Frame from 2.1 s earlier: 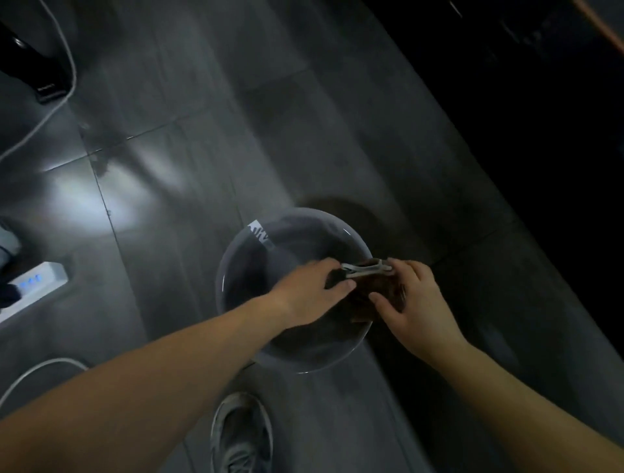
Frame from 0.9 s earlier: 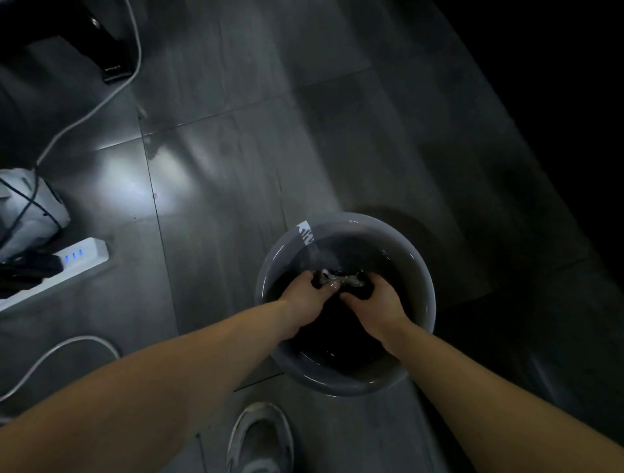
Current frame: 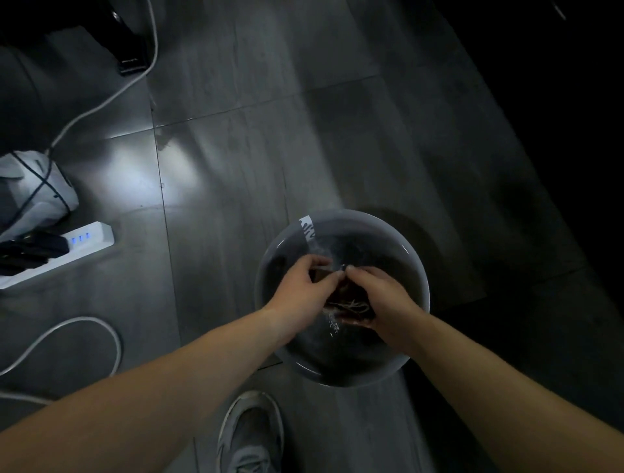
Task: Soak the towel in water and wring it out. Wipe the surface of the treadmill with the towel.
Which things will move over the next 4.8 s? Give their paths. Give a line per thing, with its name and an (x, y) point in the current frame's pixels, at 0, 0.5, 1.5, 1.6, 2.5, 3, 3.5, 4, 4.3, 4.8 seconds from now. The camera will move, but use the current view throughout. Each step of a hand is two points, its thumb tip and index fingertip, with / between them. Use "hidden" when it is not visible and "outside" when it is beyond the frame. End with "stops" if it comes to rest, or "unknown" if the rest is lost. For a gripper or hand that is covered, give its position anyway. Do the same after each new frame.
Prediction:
brown and grey towel: (346, 294) (345, 283) (341, 286) (341, 286) (342, 279) (347, 246) (406, 169) outside outside outside
left hand: (342, 270)/(335, 262) (339, 254)/(346, 267) (338, 253)/(353, 280) (335, 253)/(349, 280) (337, 243)/(344, 264) (341, 216)/(338, 227) (401, 135)/(400, 139) outside outside outside
right hand: (343, 268)/(341, 272) (348, 259)/(339, 262) (346, 260)/(332, 270) (345, 261)/(331, 270) (346, 252)/(336, 262) (351, 236)/(344, 227) (407, 157)/(408, 152) outside outside outside

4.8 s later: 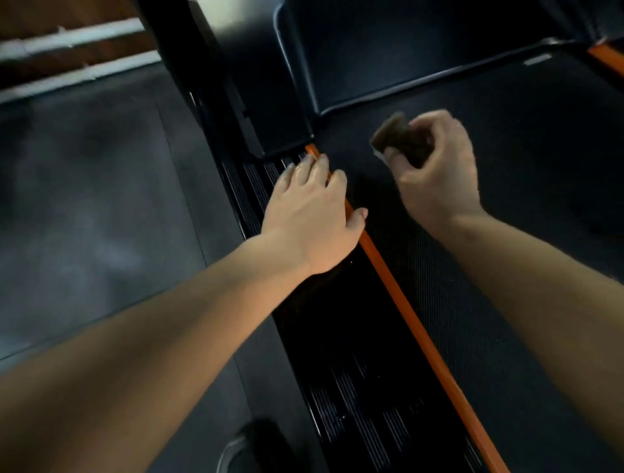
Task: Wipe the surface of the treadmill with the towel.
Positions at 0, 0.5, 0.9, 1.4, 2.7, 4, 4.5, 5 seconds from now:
brown and grey towel: (401, 140) (355, 149) (355, 150) (350, 120) (397, 104) (431, 92) (444, 107) (459, 109)
left hand: (365, 206)/(340, 165) (373, 209)/(346, 163) (373, 204)/(341, 147) (372, 204)/(346, 157) (409, 196)/(382, 142) (438, 190)/(408, 133) (445, 186)/(413, 130) (470, 180)/(435, 128)
right hand: (391, 148)/(409, 125) (346, 157)/(344, 132) (348, 160)/(342, 140) (342, 124)/(338, 109) (389, 110)/(391, 93) (422, 98)/(427, 87) (437, 118)/(437, 102) (450, 120)/(448, 105)

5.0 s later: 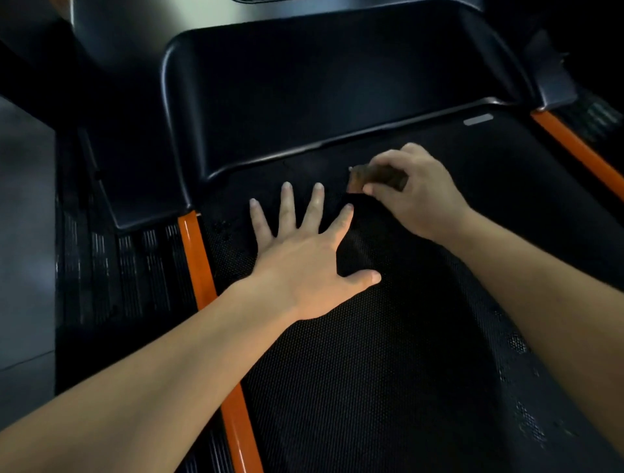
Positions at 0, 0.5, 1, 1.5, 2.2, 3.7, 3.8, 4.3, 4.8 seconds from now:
brown and grey towel: (376, 178) (424, 136) (471, 117) (492, 118) (527, 128) (466, 182) (487, 151) (459, 152) (407, 180)
left hand: (376, 270)/(348, 198) (399, 253)/(365, 187) (432, 247)/(410, 190) (438, 249)/(412, 189) (441, 246)/(425, 195) (441, 268)/(422, 209) (437, 272)/(419, 212) (427, 282)/(409, 217) (411, 298)/(390, 225)
right hand: (366, 189)/(366, 172) (414, 142)/(420, 124) (459, 120)/(468, 105) (486, 123)/(494, 108) (527, 129)/(535, 116) (461, 185)/(463, 168) (480, 154)/(487, 139) (452, 154)/(460, 139) (403, 184)/(405, 170)

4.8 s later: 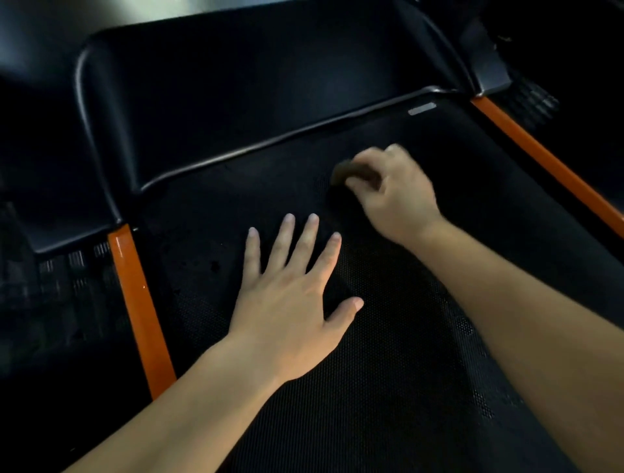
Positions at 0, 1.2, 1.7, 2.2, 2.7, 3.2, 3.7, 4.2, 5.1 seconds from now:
brown and grey towel: (354, 175) (325, 175) (287, 224) (280, 239) (265, 230) (225, 227) (198, 238) (179, 261) (207, 302)
left hand: (360, 294)/(336, 222) (324, 327)/(296, 249) (316, 339)/(288, 266) (321, 361)/(283, 288) (350, 414)/(299, 335) (354, 419)/(302, 342) (377, 462)/(322, 370) outside/(328, 394) outside/(336, 415)
right hand: (350, 179)/(352, 165) (318, 181)/(323, 167) (283, 232)/(281, 214) (272, 249)/(266, 230) (258, 236)/(256, 214) (219, 238)/(218, 217) (191, 247)/(186, 228) (172, 272)/(165, 256) (202, 315)/(185, 296)

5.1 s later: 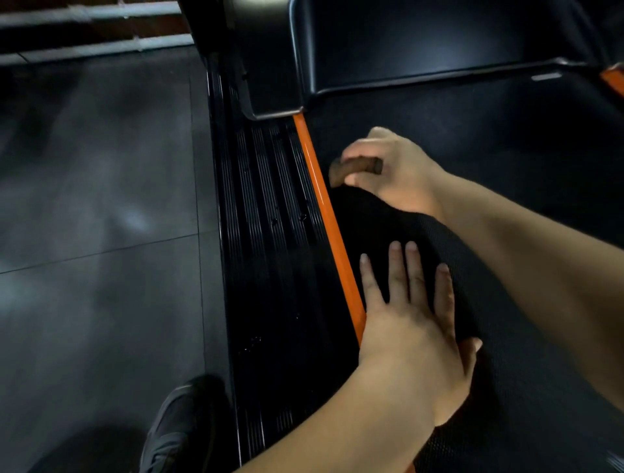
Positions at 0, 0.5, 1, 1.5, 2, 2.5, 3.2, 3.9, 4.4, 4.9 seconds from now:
brown and grey towel: (353, 169) (387, 191) (419, 160) (464, 138) (489, 145) (507, 170) (571, 145) (594, 157) outside outside
left hand: (472, 331)/(442, 256) (472, 330)/(443, 256) (477, 328)/(447, 252) (488, 304)/(454, 228) (489, 305)/(455, 226) (511, 302)/(485, 229) (533, 302)/(504, 231) (567, 300)/(532, 229) (571, 299)/(534, 229) (573, 300)/(530, 230)
right hand: (348, 177)/(339, 161) (380, 200)/(370, 183) (415, 163)/(412, 144) (452, 140)/(455, 125) (482, 150)/(484, 135) (500, 180)/(500, 164) (561, 147)/(565, 136) (587, 163)/(586, 151) outside outside

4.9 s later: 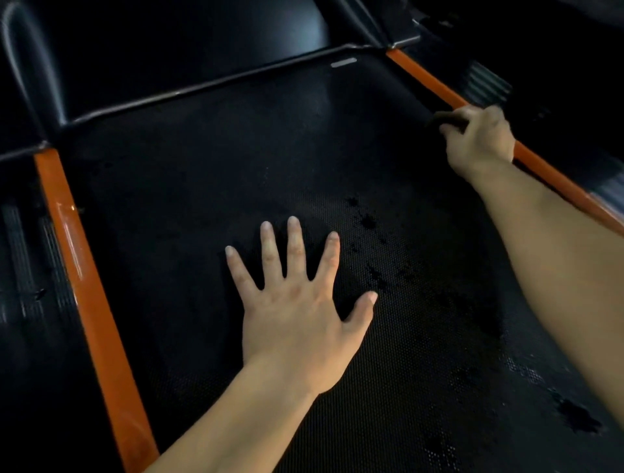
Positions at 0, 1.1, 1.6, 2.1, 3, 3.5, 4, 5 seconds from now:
brown and grey towel: (449, 121) (414, 148) (379, 157) (299, 185) (232, 258) (195, 267) (148, 269) (168, 279)
left hand: (374, 290)/(332, 226) (371, 290)/(330, 224) (341, 316)/(310, 247) (313, 350)/(269, 277) (345, 444)/(280, 357) outside/(295, 383) outside/(299, 385) outside/(277, 395)
right hand: (446, 122)/(452, 114) (403, 152)/(404, 141) (372, 157)/(378, 145) (288, 196)/(292, 183) (225, 272)/(217, 254) (186, 276)/(176, 257) (142, 282)/(131, 263) (164, 296)/(148, 277)

